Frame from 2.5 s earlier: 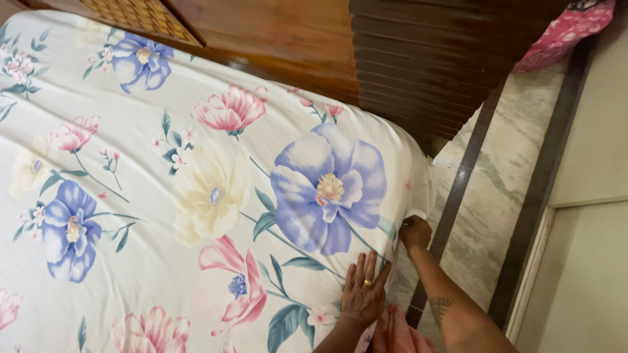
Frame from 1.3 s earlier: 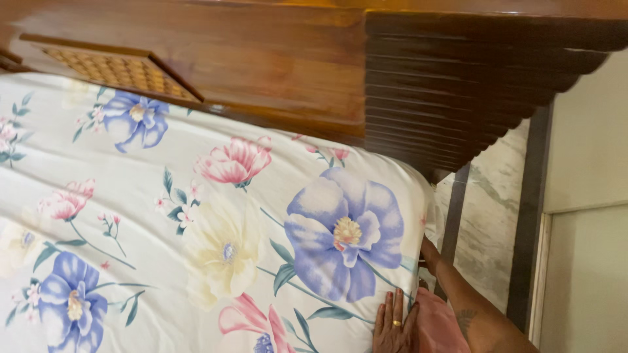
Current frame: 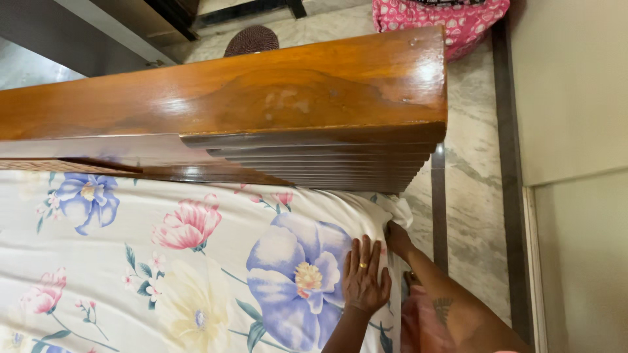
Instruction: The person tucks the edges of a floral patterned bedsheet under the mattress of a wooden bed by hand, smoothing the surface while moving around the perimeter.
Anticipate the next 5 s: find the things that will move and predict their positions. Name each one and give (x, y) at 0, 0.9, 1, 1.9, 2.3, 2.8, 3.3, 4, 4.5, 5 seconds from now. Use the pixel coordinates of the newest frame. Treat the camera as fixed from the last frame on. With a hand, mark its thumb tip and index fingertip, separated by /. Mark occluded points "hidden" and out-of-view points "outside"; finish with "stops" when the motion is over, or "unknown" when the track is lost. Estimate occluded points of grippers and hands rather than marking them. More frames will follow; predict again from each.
white floral bedsheet: (196, 270) (179, 279) (177, 279) (147, 288) (151, 292) (144, 301) (154, 304) outside outside outside
left hand: (383, 266)/(376, 239) (382, 248)/(379, 222) (381, 248)/(379, 223) (384, 251)/(383, 226) (389, 252)/(389, 226) (391, 251)/(392, 225) (394, 249)/(394, 222) (391, 257)/(383, 230) outside/(341, 329) outside
right hand: (383, 222)/(383, 223) (372, 200)/(370, 198) (376, 196)/(376, 191) (376, 190)/(372, 191) (383, 189)/(379, 189) (381, 185)/(376, 186) (386, 180)/(379, 182) (383, 233)/(374, 216) (345, 325)/(325, 306) outside

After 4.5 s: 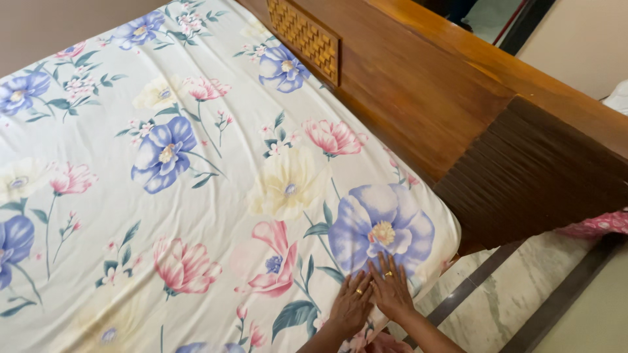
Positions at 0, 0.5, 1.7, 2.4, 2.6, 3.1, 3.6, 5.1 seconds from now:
white floral bedsheet: (201, 196) (178, 249) (113, 256) stops
left hand: (371, 304)/(372, 280) (319, 332)/(306, 299) outside outside outside outside outside outside
right hand: (372, 282)/(371, 259) (334, 312)/(317, 288) (295, 332)/(265, 331) (275, 338)/(250, 333) outside/(224, 349) outside/(221, 343) outside/(233, 346) outside

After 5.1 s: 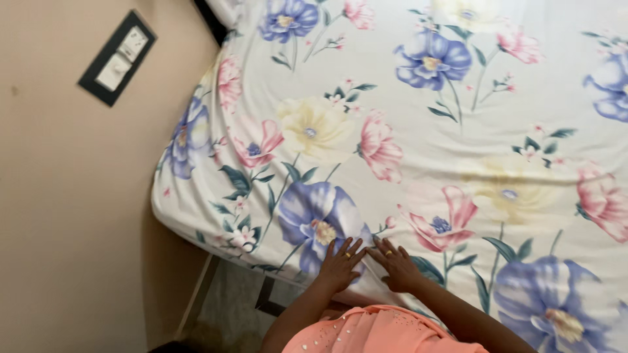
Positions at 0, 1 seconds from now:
left hand: (357, 275)/(365, 249) (293, 252)/(279, 231)
right hand: (385, 278)/(370, 246) (299, 247)/(283, 230)

